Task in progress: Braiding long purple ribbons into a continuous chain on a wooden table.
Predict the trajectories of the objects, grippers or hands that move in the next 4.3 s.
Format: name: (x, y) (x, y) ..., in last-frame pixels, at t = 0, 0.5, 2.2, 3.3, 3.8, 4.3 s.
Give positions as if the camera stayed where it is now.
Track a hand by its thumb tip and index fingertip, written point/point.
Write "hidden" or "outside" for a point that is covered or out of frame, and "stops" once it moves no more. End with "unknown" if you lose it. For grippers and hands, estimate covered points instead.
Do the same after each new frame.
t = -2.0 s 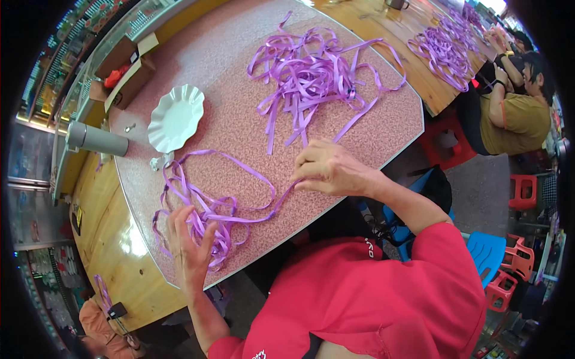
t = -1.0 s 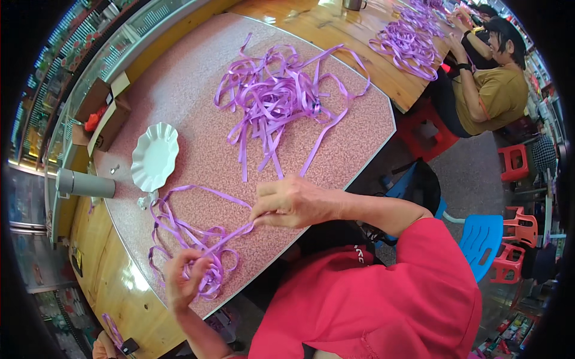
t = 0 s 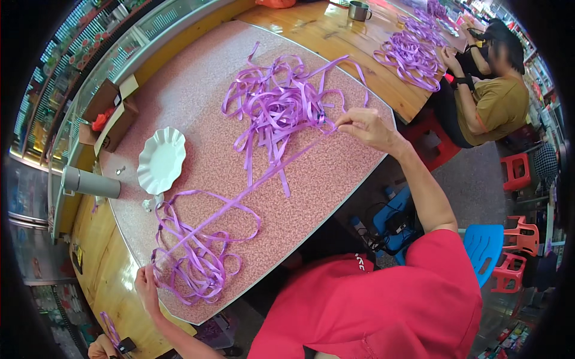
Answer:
purple ribbon with clasp ends: (243, 195) (227, 212) (231, 209) (236, 206) (252, 205) (258, 187)
left hand: (147, 267)/(152, 271) (277, 242)/(287, 226) (251, 217)/(257, 210) (248, 213)/(259, 203) (221, 207)/(228, 201) (187, 213)/(188, 201)
right hand: (343, 130)/(340, 125) (282, 207)/(272, 196) (269, 219)/(266, 211) (270, 222)/(263, 209) (290, 209)/(283, 198) (358, 154)/(345, 148)

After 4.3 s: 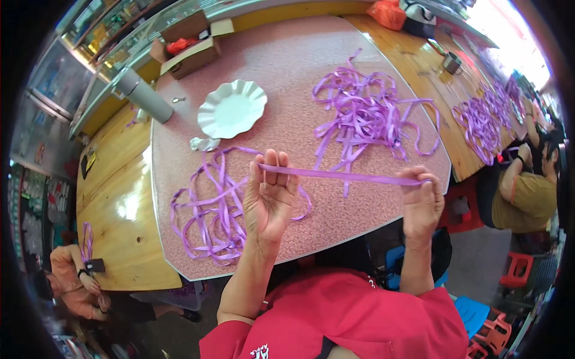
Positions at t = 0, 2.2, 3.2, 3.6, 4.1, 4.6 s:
purple ribbon with clasp ends: (337, 176) (346, 151) (307, 187) (306, 187) (308, 198) (307, 191)
left hand: (249, 168)/(257, 157) (220, 136)/(241, 116) (301, 192)/(308, 176) (303, 192)/(306, 177) (291, 190)/(291, 180) (295, 194)/(296, 188)
right hand: (426, 188)/(419, 178) (470, 167)/(465, 160) (312, 194)/(305, 179) (306, 191)/(305, 180) (310, 190)/(308, 174) (314, 188)/(306, 186)

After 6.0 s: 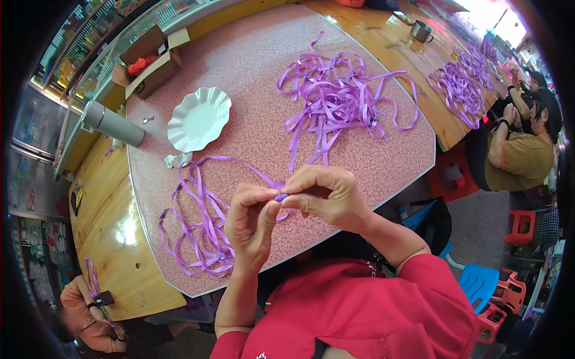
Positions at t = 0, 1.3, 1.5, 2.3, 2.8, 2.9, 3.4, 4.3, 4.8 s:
purple ribbon with clasp ends: (283, 197) (286, 210) (288, 207) (286, 212) (292, 212) (292, 210) (282, 205) (286, 206) (287, 205)
left hand: (276, 203)/(272, 193) (283, 214)/(282, 202) (285, 211)/(284, 201) (285, 217)/(288, 204) (280, 209)/(293, 223) (283, 210)/(294, 221) (278, 207)/(276, 200) (287, 213)/(286, 204) (291, 211)/(289, 201)
right hand: (288, 203)/(286, 194) (293, 216)/(290, 204) (295, 211)/(291, 200) (298, 218)/(296, 210) (303, 219)/(299, 211) (301, 217)/(298, 209) (292, 214)/(281, 200) (293, 214)/(285, 202) (295, 208)/(290, 202)

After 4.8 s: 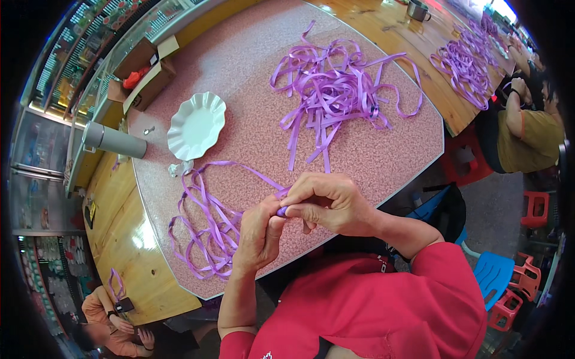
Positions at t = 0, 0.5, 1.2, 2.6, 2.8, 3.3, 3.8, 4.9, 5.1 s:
purple ribbon with clasp ends: (284, 210) (286, 215) (287, 204) (260, 194) (265, 190) (281, 193) (282, 201) (270, 192) (272, 190)
left hand: (288, 216)/(286, 206) (286, 221)/(284, 213) (281, 203)/(289, 204) (259, 190)/(247, 186) (262, 187)/(248, 182) (268, 191)/(259, 184) (265, 196)/(264, 192) (251, 192)/(261, 185) (255, 192)/(258, 186)
right hand: (292, 213)/(286, 208) (294, 220)/(287, 211) (295, 209)/(293, 205) (254, 187)/(255, 185) (257, 183)/(257, 185) (264, 187)/(259, 179) (266, 195)/(259, 184) (262, 189)/(253, 175) (262, 188)/(254, 173)

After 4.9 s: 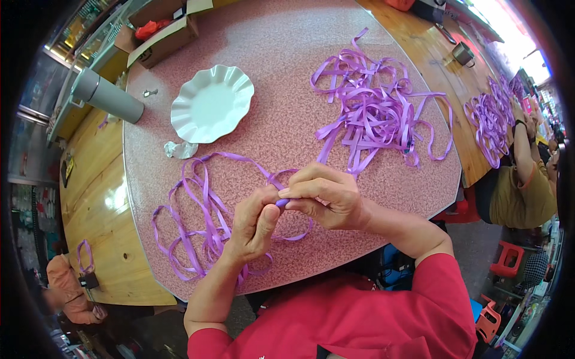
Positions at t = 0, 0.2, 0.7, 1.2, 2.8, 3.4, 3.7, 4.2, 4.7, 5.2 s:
purple ribbon with clasp ends: (283, 203) (285, 200) (330, 228) stops
purple satin ribbon: hidden hidden (323, 164) (322, 150) (280, 179) (302, 146) (305, 144) (281, 158) (279, 163) (281, 170)
left hand: (277, 209)/(285, 200) (279, 208)/(280, 200) (252, 186)/(253, 198) (271, 180)/(264, 176) (265, 178)/(266, 182) (227, 122)/(208, 102) (225, 126)/(209, 108) (262, 154)/(261, 155) (271, 161)/(272, 170) (273, 190)/(267, 184)
right hand: (289, 208)/(286, 192) (290, 207)/(287, 189) (330, 120)/(326, 115) (331, 125)/(325, 118) (280, 192)/(262, 172) (291, 146)/(292, 142) (292, 144)/(294, 141) (286, 163)/(288, 156) (286, 170)/(281, 159) (290, 167)/(280, 154)

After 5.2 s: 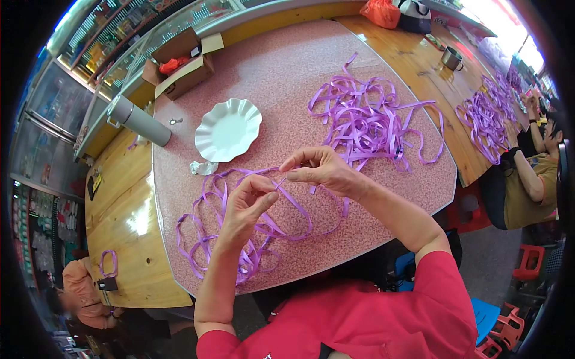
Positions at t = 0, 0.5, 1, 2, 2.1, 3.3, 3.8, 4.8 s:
left hand: (277, 195)/(272, 191) (278, 188)/(273, 186) (283, 189)/(279, 187) (262, 186)/(262, 186) (263, 187)/(263, 187) (287, 193)/(286, 187) (274, 183)/(276, 182) (277, 185)/(276, 184)
right hand: (289, 175)/(281, 166) (284, 174)/(283, 177) (283, 177)/(282, 180) (289, 175)/(284, 168) (291, 173)/(286, 167) (283, 177)/(283, 184) (284, 177)/(285, 176) (286, 188)/(286, 180)

